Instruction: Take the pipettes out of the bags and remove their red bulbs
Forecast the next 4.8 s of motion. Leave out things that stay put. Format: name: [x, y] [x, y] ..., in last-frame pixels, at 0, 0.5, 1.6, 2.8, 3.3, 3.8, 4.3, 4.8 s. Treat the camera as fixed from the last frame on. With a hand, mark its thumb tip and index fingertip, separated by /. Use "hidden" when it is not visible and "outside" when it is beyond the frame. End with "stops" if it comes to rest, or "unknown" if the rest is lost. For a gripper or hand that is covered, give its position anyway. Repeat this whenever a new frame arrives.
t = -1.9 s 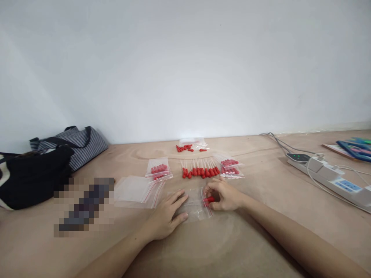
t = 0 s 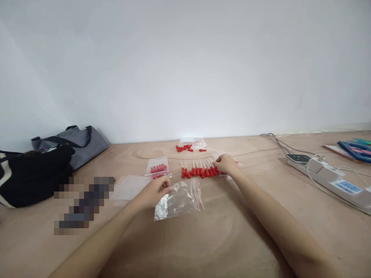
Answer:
clear zip bag: [177, 200] [133, 186] [132, 189] stops
clear zip bag: [157, 166] [157, 166] [159, 167] [185, 194] [185, 195] [185, 196] [186, 197] [185, 207]
left hand: [173, 188]/[168, 190] [138, 172]/[132, 171] [171, 177]/[172, 179] [201, 189]/[197, 196] [197, 187]/[196, 195] [195, 190]/[203, 185] [200, 191]/[198, 196] [197, 191]/[199, 195]
right hand: [216, 165]/[216, 167] [215, 166]/[217, 168] [209, 188]/[212, 191] [201, 192]/[206, 199] [205, 200]/[202, 201] [204, 197]/[206, 199] [205, 197]/[204, 198] [206, 197]/[208, 200]

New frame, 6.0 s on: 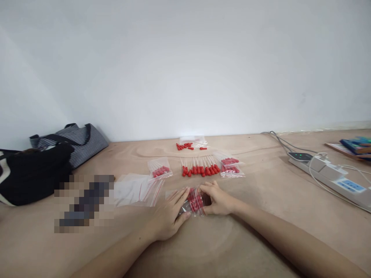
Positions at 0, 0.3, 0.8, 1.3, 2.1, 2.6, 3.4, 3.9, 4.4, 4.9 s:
bunch of red-bulb pipettes: [196, 204] [202, 200] [210, 194] [226, 162] [182, 169] stops
bunch of red-bulb pipettes: [192, 195] [191, 195] [191, 195] [191, 195] [191, 195] [191, 195] [194, 199] [203, 199] [213, 198] [223, 196]
left hand: [189, 213]/[189, 190] [189, 214]/[190, 191] [189, 214]/[190, 192] [183, 182]/[185, 180] [179, 168]/[180, 165] [185, 192]/[188, 189] [187, 212]/[189, 192] stops
right hand: [200, 213]/[200, 201] [207, 208]/[206, 201] [210, 204]/[211, 200] [224, 164]/[224, 166] [185, 171]/[185, 172] [210, 192]/[211, 192] [196, 209]/[200, 196] [203, 207]/[204, 203] [211, 207]/[210, 205] [224, 205]/[221, 198]

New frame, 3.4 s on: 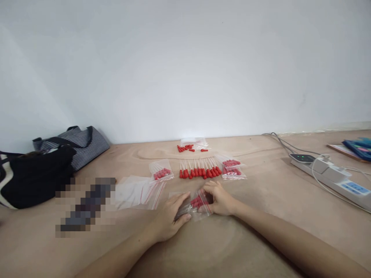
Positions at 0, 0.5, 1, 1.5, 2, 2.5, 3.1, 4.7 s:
bunch of red-bulb pipettes: [196, 202] [205, 201] [215, 201] [225, 199] [235, 195] [221, 183] [174, 173] [177, 173]
red-bulb pipette: [213, 199] [213, 199] [213, 199] [213, 199] [242, 206] [240, 208] [240, 208] hidden
left hand: [189, 215]/[191, 194] [189, 216]/[192, 194] [189, 216]/[192, 195] [189, 217]/[193, 196] [189, 218]/[193, 198] [203, 191]/[206, 190] [181, 162]/[179, 164] [177, 211]/[178, 196]
right hand: [198, 212]/[202, 199] [206, 210]/[206, 206] [213, 209]/[213, 208] [227, 207]/[223, 200] [237, 203]/[245, 207] [216, 183]/[218, 191] [219, 197]/[225, 197] unknown

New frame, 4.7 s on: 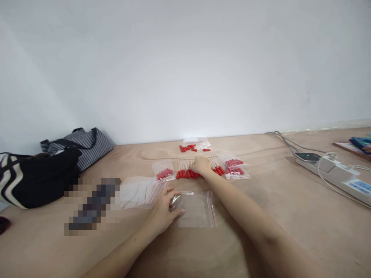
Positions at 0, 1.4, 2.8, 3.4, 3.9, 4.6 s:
clear zip bag: [194, 209] [142, 186] [142, 181] [146, 177] stops
clear zip bag: [163, 171] [163, 167] [211, 211] [205, 206] [196, 212] [189, 200]
bunch of red-bulb pipettes: hidden hidden [204, 218] [198, 211] [195, 216] [193, 198]
bunch of red-bulb pipettes: hidden hidden [213, 211] [208, 208] [199, 206] hidden
left hand: [180, 211]/[181, 196] [173, 175]/[172, 174] [160, 191]/[157, 177] [189, 222]/[198, 199] [198, 225]/[197, 204] [196, 187]/[204, 184]

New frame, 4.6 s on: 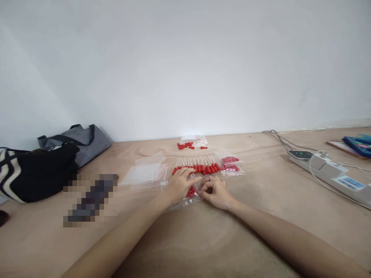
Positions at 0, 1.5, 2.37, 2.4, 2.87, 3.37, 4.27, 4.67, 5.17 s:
clear zip bag: [183, 194] [185, 196] [186, 197] [186, 197] [186, 198] [185, 208] [189, 205] [192, 203] [192, 199]
bunch of red-bulb pipettes: [189, 194] [190, 198] [191, 199] [192, 198] [192, 200] [195, 204] [197, 201] stops
bunch of red-bulb pipettes: hidden hidden hidden hidden hidden [191, 200] [192, 195] [194, 192] [195, 190]
left hand: [192, 184]/[200, 181] [197, 186]/[196, 190] [198, 186]/[198, 191] [198, 186]/[198, 191] [198, 187]/[199, 191] [200, 193]/[195, 199] [193, 187]/[200, 181] [190, 221]/[193, 188] [188, 209]/[192, 187]
right hand: [199, 193]/[202, 197] [202, 194]/[200, 195] [202, 191]/[200, 192] [202, 191]/[200, 192] [203, 191]/[204, 195] [202, 194]/[203, 198] [208, 190]/[212, 196] [209, 192]/[205, 196] [208, 208]/[199, 193]

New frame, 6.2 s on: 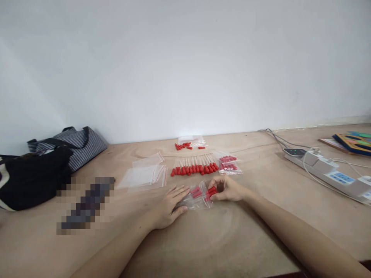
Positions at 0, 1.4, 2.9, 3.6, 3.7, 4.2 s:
bunch of red-bulb pipettes: [211, 192] [172, 172] stops
bunch of red-bulb pipettes: [196, 192] [196, 192] [195, 192] [204, 192] [216, 186] [205, 174]
left hand: [186, 208]/[191, 191] [176, 164]/[170, 167] [191, 213]/[193, 189] [189, 214]/[192, 190] [186, 213]/[190, 191] [198, 182]/[199, 180]
right hand: [211, 201]/[211, 193] [211, 176]/[212, 176] [200, 198]/[199, 192] [206, 196]/[203, 195] [218, 189]/[216, 188] [209, 175]/[210, 176]

